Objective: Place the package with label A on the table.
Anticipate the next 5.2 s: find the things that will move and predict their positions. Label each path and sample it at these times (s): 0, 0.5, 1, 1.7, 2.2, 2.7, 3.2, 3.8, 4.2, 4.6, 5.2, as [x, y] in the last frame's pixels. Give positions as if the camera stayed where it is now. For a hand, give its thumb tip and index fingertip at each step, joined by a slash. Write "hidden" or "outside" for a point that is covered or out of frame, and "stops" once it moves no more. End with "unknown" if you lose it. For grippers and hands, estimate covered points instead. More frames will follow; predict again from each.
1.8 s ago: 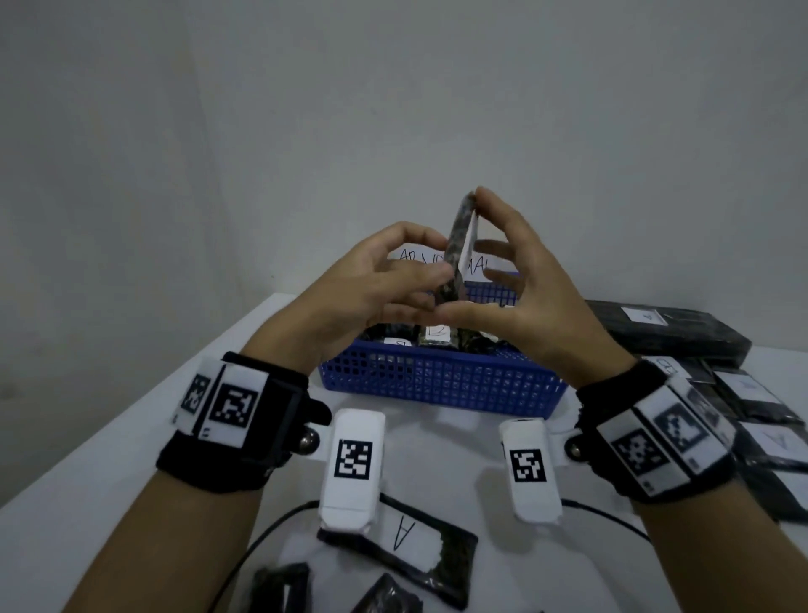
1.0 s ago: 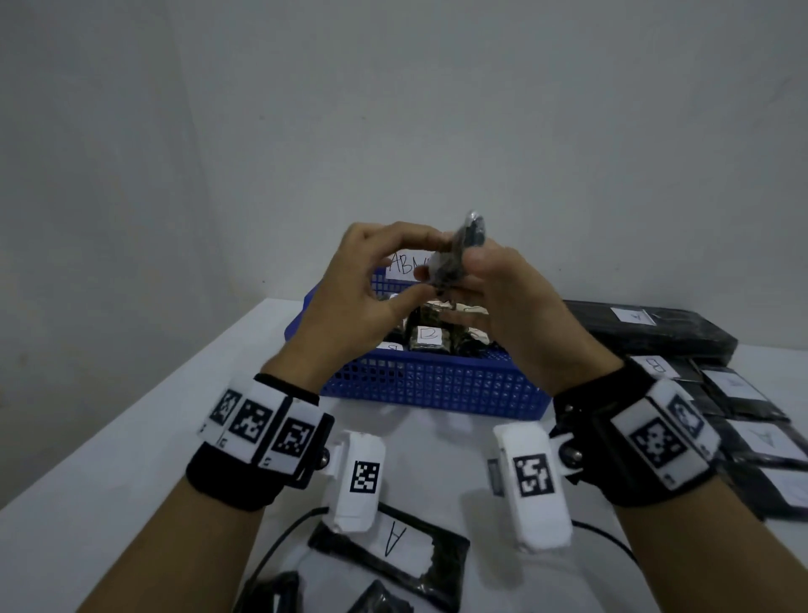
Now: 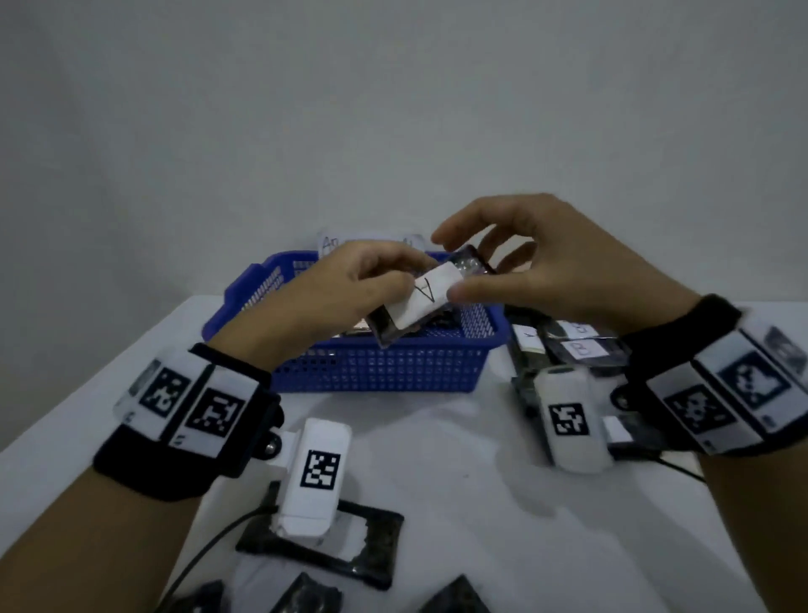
thin dark package with label A: [427, 296] [639, 435] [630, 483] hidden hidden [666, 428] stops
flat black package with large label A: [328, 536] [328, 536] [328, 536] [339, 516] [309, 314] [365, 252] [371, 241] [368, 236] [376, 243] [379, 234] [370, 235]
left hand: [409, 277]/[439, 272] [622, 410]/[616, 410] [587, 459]/[589, 424] [218, 485]/[220, 470] [239, 338]/[257, 318] [326, 252]/[318, 251] [312, 215]/[331, 239] [331, 224]/[333, 224] [329, 245]/[322, 213] [327, 228]/[325, 220] [332, 230]/[325, 226]
right hand: [448, 294]/[436, 250] [647, 457]/[634, 409] [641, 506]/[628, 465] [271, 562]/[273, 482] [282, 323]/[307, 293] [368, 254]/[369, 243] [373, 224]/[373, 228] [379, 228]/[386, 231] [383, 236]/[394, 201] [393, 244]/[399, 220] [386, 224]/[393, 232]

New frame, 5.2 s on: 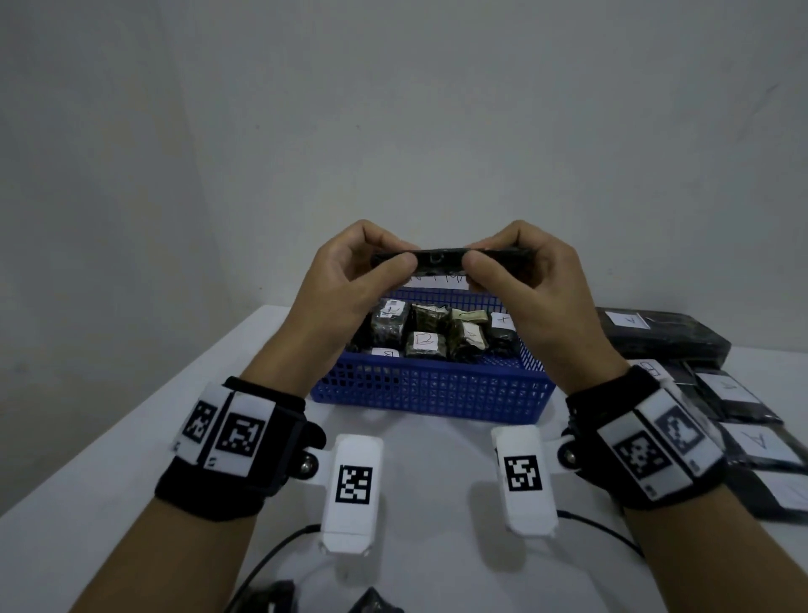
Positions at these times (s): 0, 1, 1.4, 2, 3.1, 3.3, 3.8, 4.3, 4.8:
flat black package with large label A: [444, 262] [450, 262] [458, 279] [455, 282] [437, 299] [441, 305] [438, 294] [517, 294] outside
left hand: [419, 257]/[413, 254] [408, 246]/[437, 228] [422, 250]/[451, 256] [440, 317]/[442, 270] [441, 320]/[441, 275] [436, 332]/[443, 274] [406, 299]/[420, 277] [497, 290]/[507, 274] outside/[783, 373]
right hand: [469, 254]/[473, 262] [447, 259]/[463, 226] [443, 291]/[456, 231] [453, 273]/[457, 244] [441, 267]/[466, 211] [445, 274]/[457, 234] [481, 253]/[482, 253] [530, 315]/[536, 265] outside

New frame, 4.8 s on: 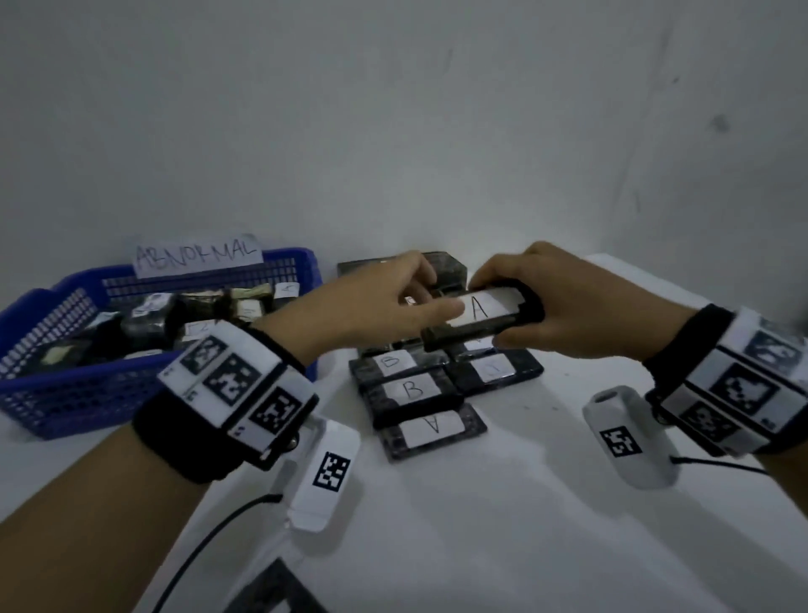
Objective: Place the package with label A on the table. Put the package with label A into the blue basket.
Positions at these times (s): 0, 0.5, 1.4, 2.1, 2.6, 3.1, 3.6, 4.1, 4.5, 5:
flat black package with large label A: [481, 312] [534, 396] hidden hidden hidden [441, 406] stops
long thick dark package with blue A label: outside outside outside [26, 573] [72, 257] [160, 232] [181, 239] [175, 244] [188, 239] [195, 252]
small thick dark package with label B: outside outside outside [90, 507] [59, 454] stops
small flat dark package with label A: hidden hidden outside [129, 539] [126, 491] stops
square dark pouch with small white sticker: [275, 593] [275, 593] [275, 593] [266, 509] [265, 502] stops
left hand: [473, 309]/[447, 286] [440, 423]/[441, 379] [163, 492]/[172, 447] [27, 595]/[55, 495] [32, 274]/outside [115, 230]/[98, 205] [144, 250]/[125, 214] [129, 231]/[140, 231] [149, 233]/[153, 223] [170, 266]/[155, 214]
right hand: [487, 338]/[468, 294] [545, 418]/[520, 385] outside/[160, 545] [137, 584]/[111, 474] [120, 270]/[132, 275] [171, 247]/[192, 226] [189, 238]/[204, 231] [183, 239]/[198, 231] [195, 237]/[201, 229] [196, 276]/[207, 247]

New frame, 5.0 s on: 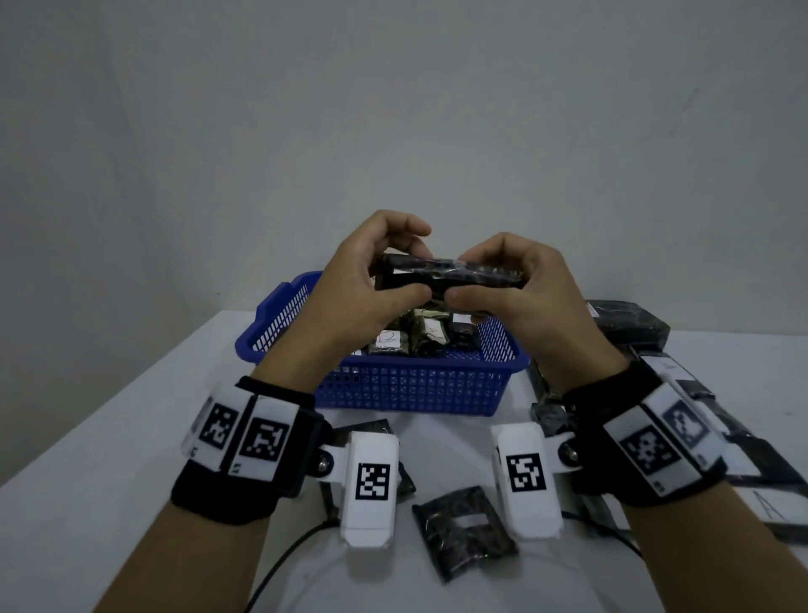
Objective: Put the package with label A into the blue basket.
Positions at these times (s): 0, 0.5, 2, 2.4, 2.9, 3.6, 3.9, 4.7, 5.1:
long thick dark package with blue A label: [448, 274] [450, 268] [445, 293] [439, 281] [441, 271] [457, 266] [458, 262] [455, 286] [444, 277]
left hand: [431, 285]/[430, 237] [429, 272]/[425, 256] [449, 288]/[437, 279] [438, 238]/[432, 265] [426, 246]/[438, 260] [441, 301]/[440, 259] [436, 294]/[441, 250] [447, 315]/[446, 269] [440, 295]/[440, 255]
right hand: [446, 296]/[460, 271] [462, 261]/[470, 260] [467, 256]/[472, 235] [430, 319]/[479, 203] [437, 307]/[468, 219] [475, 231]/[452, 240] [479, 244]/[443, 249] [453, 265]/[471, 238] [454, 252]/[439, 261]

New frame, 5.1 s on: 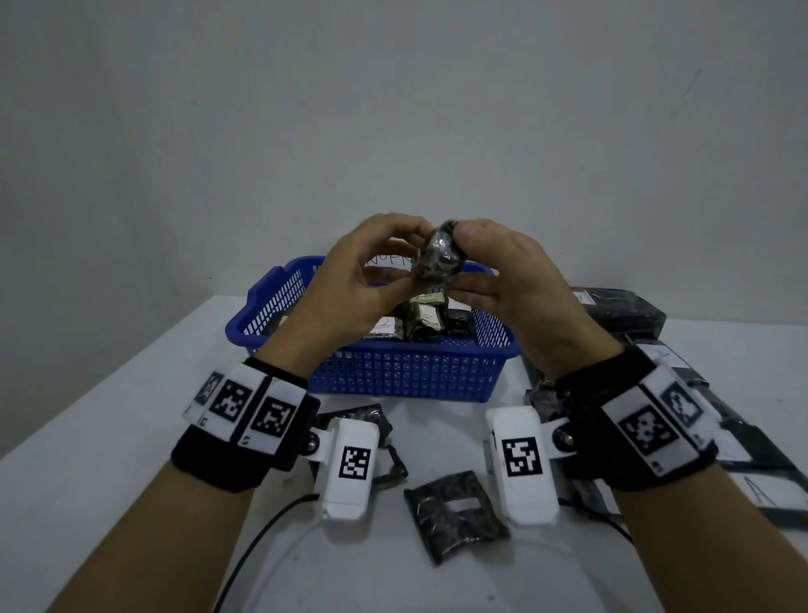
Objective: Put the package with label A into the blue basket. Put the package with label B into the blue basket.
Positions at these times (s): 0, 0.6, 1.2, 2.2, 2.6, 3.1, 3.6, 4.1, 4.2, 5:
long thick dark package with blue A label: [439, 257] [433, 248] [425, 262] [395, 338] [402, 339] stops
small thick dark package with label B: [362, 420] [362, 420] [362, 420] [362, 420] [362, 420] [309, 419] [306, 263] [438, 254] [447, 250] [442, 283]
left hand: [435, 278]/[436, 236] [404, 252]/[432, 253] [405, 276]/[403, 259] [332, 274]/[340, 276] [330, 267]/[339, 270] [301, 283]/[310, 289] [334, 283]/[341, 281] [428, 271]/[424, 259] [432, 268]/[428, 257] [434, 276]/[433, 249]
right hand: [450, 232]/[434, 242] [443, 257]/[466, 187] [439, 276]/[453, 245] [411, 346]/[397, 328] [367, 315]/[372, 307] [350, 427]/[357, 407] [372, 302]/[379, 261] [453, 270]/[450, 265] [458, 268]/[455, 263] [456, 277]/[459, 271]

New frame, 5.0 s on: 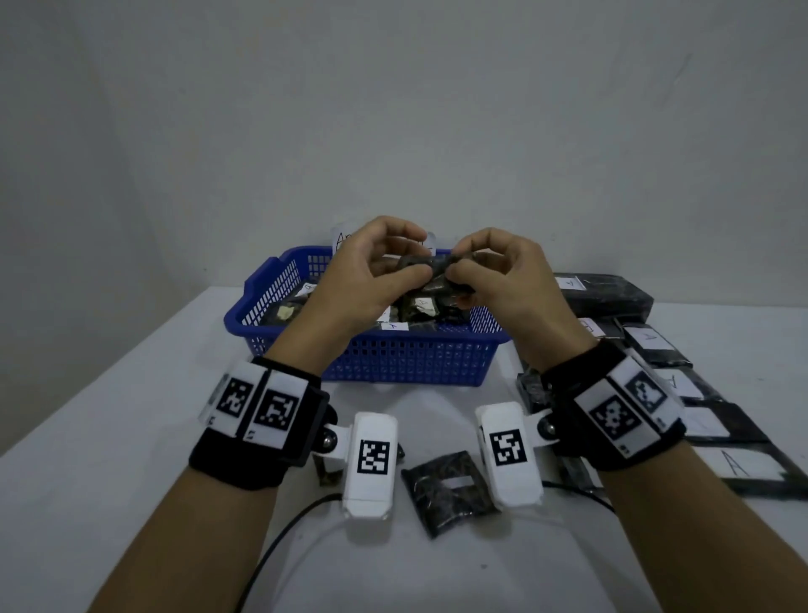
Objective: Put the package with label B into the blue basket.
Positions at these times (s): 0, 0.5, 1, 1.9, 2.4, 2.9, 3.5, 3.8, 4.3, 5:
small thick dark package with label B: [432, 273] [442, 268] [433, 266] [424, 258] [424, 259] [443, 270] [427, 270] [418, 274] [428, 266] [460, 326]
left hand: [426, 265]/[425, 239] [427, 273]/[426, 239] [417, 265]/[421, 248] [402, 245]/[411, 226] [418, 250]/[420, 242] [434, 287]/[435, 239] [418, 246]/[423, 251] [421, 272]/[409, 233] [412, 250]/[414, 241] [386, 276]/[398, 289]
right hand: [448, 265]/[451, 259] [449, 267]/[450, 251] [442, 265]/[446, 254] [438, 262]/[447, 248] [423, 291]/[443, 225] [442, 268]/[454, 236] [425, 296]/[431, 232] [419, 318]/[422, 228] [420, 301]/[441, 231] [455, 330]/[458, 310]

